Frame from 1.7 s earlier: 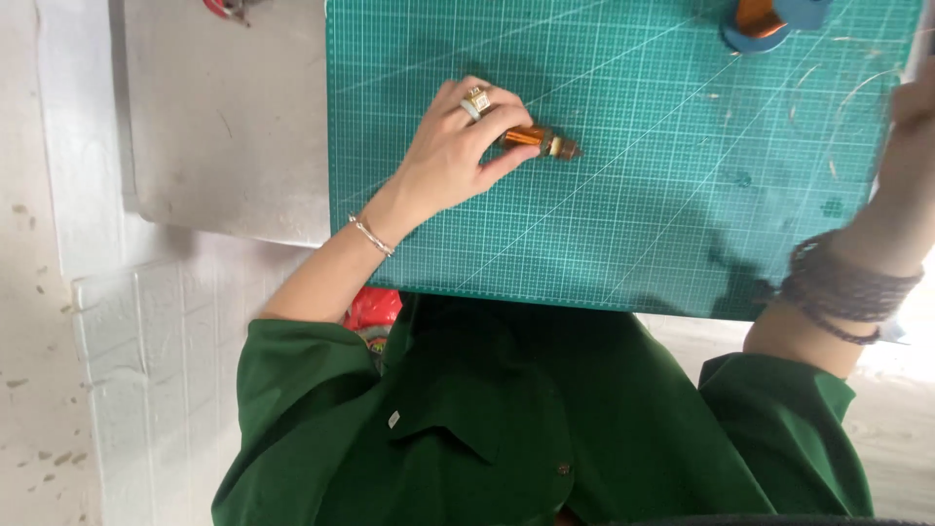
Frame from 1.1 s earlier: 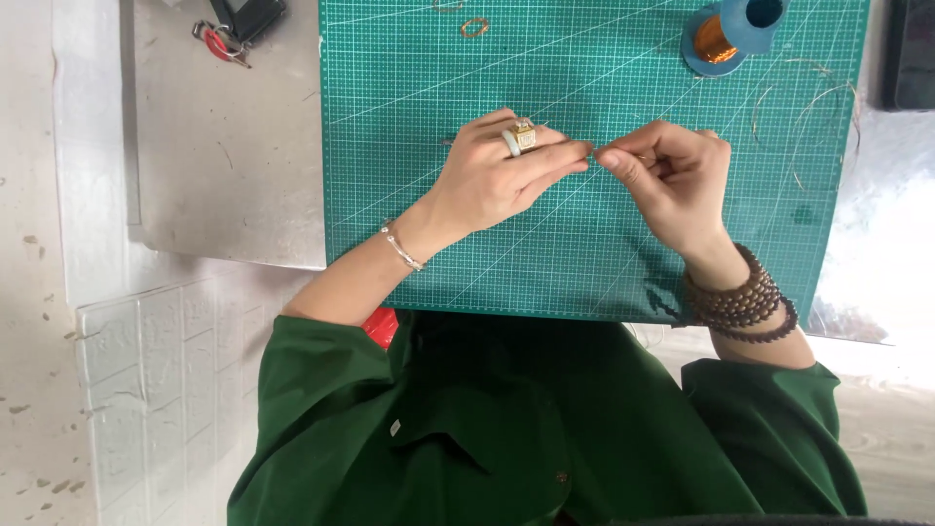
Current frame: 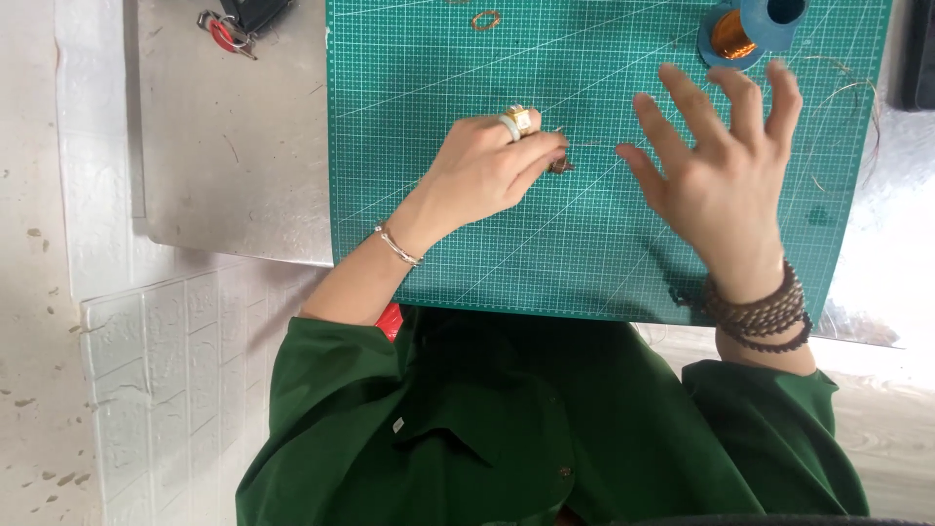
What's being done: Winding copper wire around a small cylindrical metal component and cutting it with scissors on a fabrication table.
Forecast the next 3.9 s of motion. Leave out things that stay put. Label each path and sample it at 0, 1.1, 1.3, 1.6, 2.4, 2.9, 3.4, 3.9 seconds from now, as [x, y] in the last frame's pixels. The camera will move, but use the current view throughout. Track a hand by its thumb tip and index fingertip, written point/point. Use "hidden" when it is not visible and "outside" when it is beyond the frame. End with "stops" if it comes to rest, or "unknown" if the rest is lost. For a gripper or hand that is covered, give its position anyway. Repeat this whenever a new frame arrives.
copper-wound cylindrical armature: [549, 161] [549, 161] [549, 161] [522, 158] [506, 145] [500, 146] [506, 151] [529, 154]
thin copper wire strand: [562, 129] [565, 98] [581, 90] [575, 162] [575, 149] [569, 156] [570, 157] [580, 97]
left hand: [556, 148]/[558, 141] [528, 123]/[535, 135] [548, 141]/[555, 113] [556, 149]/[554, 149] [500, 146]/[497, 120] [498, 147]/[499, 139] [507, 157]/[504, 146] [517, 167]/[520, 145]
right hand: [609, 136]/[640, 98] [595, 156]/[595, 157] [595, 156]/[594, 158] [585, 164]/[582, 163] [589, 149]/[592, 154] [580, 152]/[588, 153] [580, 154]/[586, 152] [574, 162]/[581, 166]

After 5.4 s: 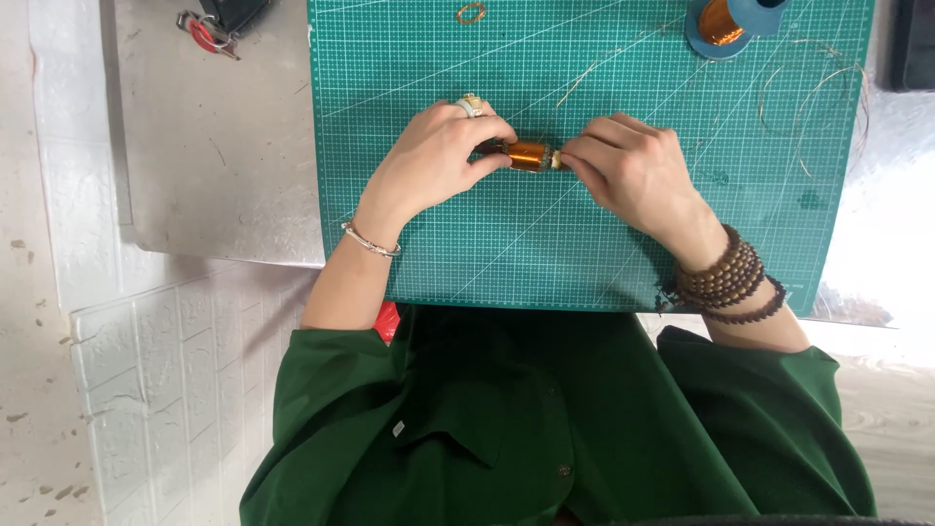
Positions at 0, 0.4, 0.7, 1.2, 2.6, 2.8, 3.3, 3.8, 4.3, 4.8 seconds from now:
thin copper wire strand: [579, 82] [581, 88] [578, 104] [573, 100] [418, 112] [418, 123] [357, 112] [401, 170] [436, 217] [465, 255]
left hand: [509, 162]/[510, 143] [508, 164]/[511, 144] [507, 159]/[514, 144] [502, 153]/[494, 152] [353, 95]/[349, 107] [324, 97]/[323, 107] [270, 95]/[274, 103] [49, 120]/[73, 106] [501, 191]/[531, 161] [457, 152]/[464, 171]
right hand: [565, 151]/[571, 155] [556, 150]/[557, 153] [569, 157]/[575, 157] [549, 154]/[555, 150] [669, 79]/outside [659, 93]/outside [614, 114]/[642, 43] [576, 152]/[565, 110] [572, 152]/[561, 120] [579, 141]/[572, 127]

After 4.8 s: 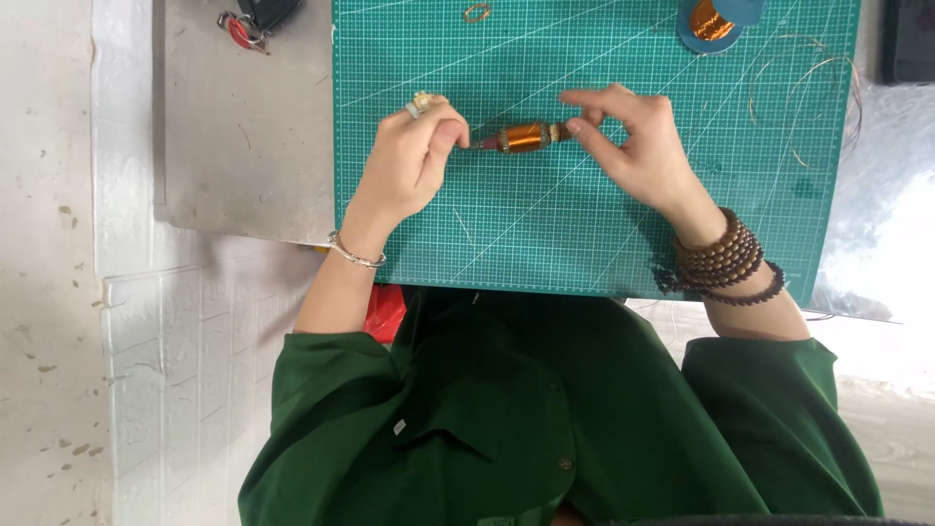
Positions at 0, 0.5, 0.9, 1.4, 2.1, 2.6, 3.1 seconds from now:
copper-wound cylindrical armature: [523, 137] [520, 136] [519, 132] [483, 125] [478, 125] [504, 136] [504, 133]
thin copper wire strand: [462, 222] [454, 122] [444, 119] [441, 191] [429, 184] [406, 93] [474, 96]
left hand: [455, 122]/[463, 146] [435, 92]/[441, 107] [407, 100]/[384, 113] [388, 73]/[379, 89] [371, 66]/[361, 84] outside/[197, 19] [406, 66]/[398, 66]
right hand: [571, 121]/[564, 108] [565, 118]/[557, 100] [561, 122]/[556, 116] [553, 124]/[549, 120] [522, 137]/[526, 108] [542, 161]/[539, 120] [533, 162]/[540, 112]

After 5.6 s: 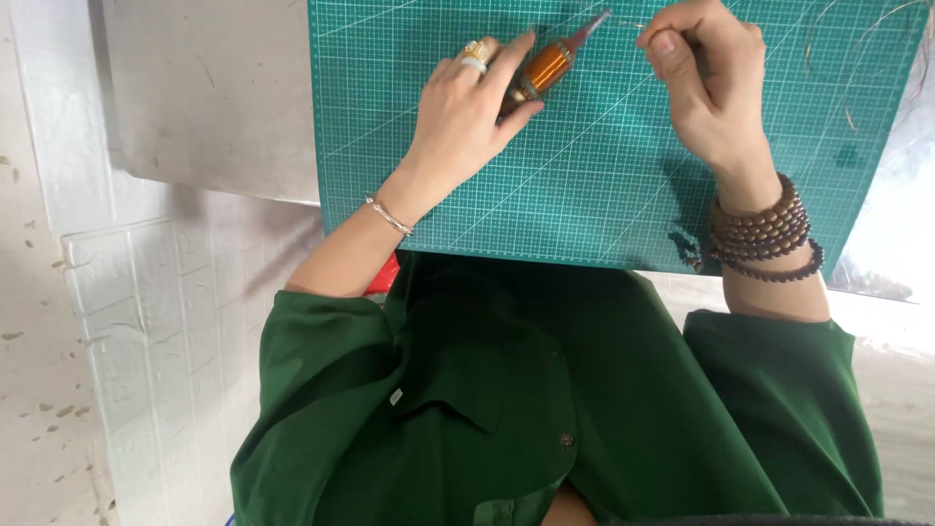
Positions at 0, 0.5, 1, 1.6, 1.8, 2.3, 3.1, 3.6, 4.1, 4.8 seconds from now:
copper-wound cylindrical armature: [548, 67] [551, 73] [549, 72] [548, 77] [547, 79] [551, 71] [539, 80] [539, 82] [538, 85] [478, 57]
thin copper wire strand: [628, 25] hidden hidden hidden hidden hidden hidden [617, 84] [618, 81] hidden
left hand: [540, 102]/[529, 46] [531, 94]/[512, 61] [528, 89]/[507, 80] [528, 103]/[511, 88] [526, 103]/[509, 92] [524, 93]/[512, 69] [509, 90]/[500, 77] [505, 89]/[497, 77] [503, 96]/[495, 81] [440, 65]/[463, 37]
right hand: [661, 33]/[648, 45] outside [641, 18]/[671, 2] [640, 83]/outside [642, 57]/outside [615, 160]/[595, 160] [629, 76]/[652, 118] [624, 81]/[673, 110] [630, 73]/[679, 113] [694, 43]/[729, 91]

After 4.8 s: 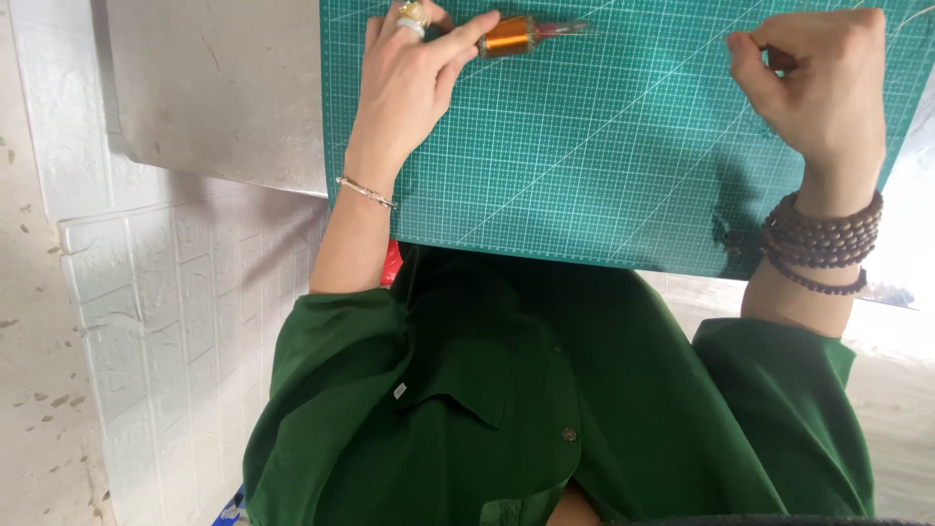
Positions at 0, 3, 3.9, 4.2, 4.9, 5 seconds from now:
thin copper wire strand: hidden hidden hidden [599, 4] [545, 43] [545, 43]
left hand: [464, 44]/[491, 14] [461, 25]/outside [462, 22]/outside [482, 34]/[500, 6] [490, 47]/[475, 7] [490, 45]/[475, 13]
right hand: [732, 29]/[763, 81] outside/[929, 114] [567, 26]/[544, 16] [559, 25]/[543, 25] [581, 28]/[567, 51] [582, 28]/[566, 50]

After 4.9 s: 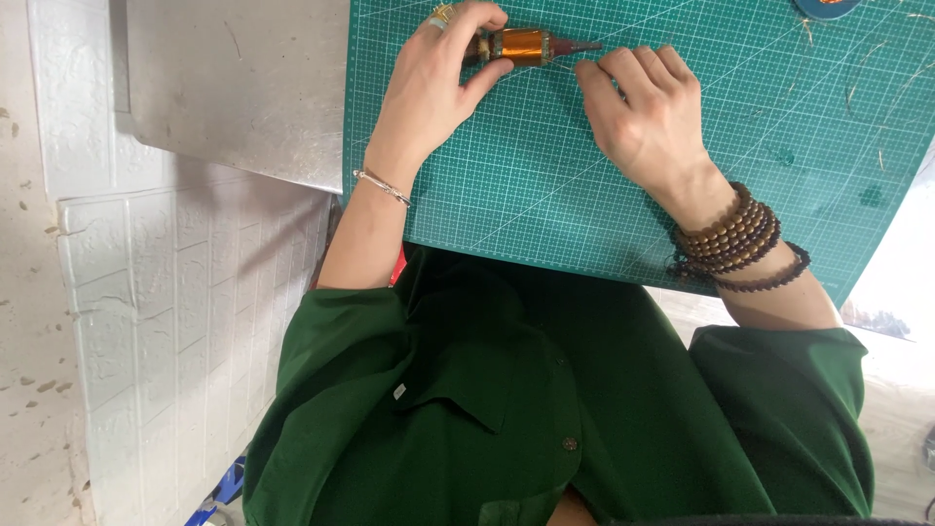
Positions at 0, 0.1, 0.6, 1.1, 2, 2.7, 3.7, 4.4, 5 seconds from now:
copper-wound cylindrical armature: [522, 47] [523, 47] [523, 48] [556, 57] [551, 69] [567, 64] [607, 30] stops
thin copper wire strand: [567, 67] [567, 67] [566, 69] outside [650, 1] outside hidden hidden outside
left hand: [509, 65]/[499, 25] [509, 62]/[498, 30] [508, 61]/[494, 48] [551, 90]/[547, 57] [533, 80]/[555, 46] [548, 75]/[569, 42] [582, 45]/[610, 15] [577, 41]/[595, 15] [587, 41]/[608, 10]
right hand: [604, 56]/[587, 77] [605, 56]/[587, 76] [591, 63]/[584, 79] [579, 75]/[574, 33] [558, 81]/[572, 37] [575, 79]/[586, 33] [612, 50]/[629, 9] stops

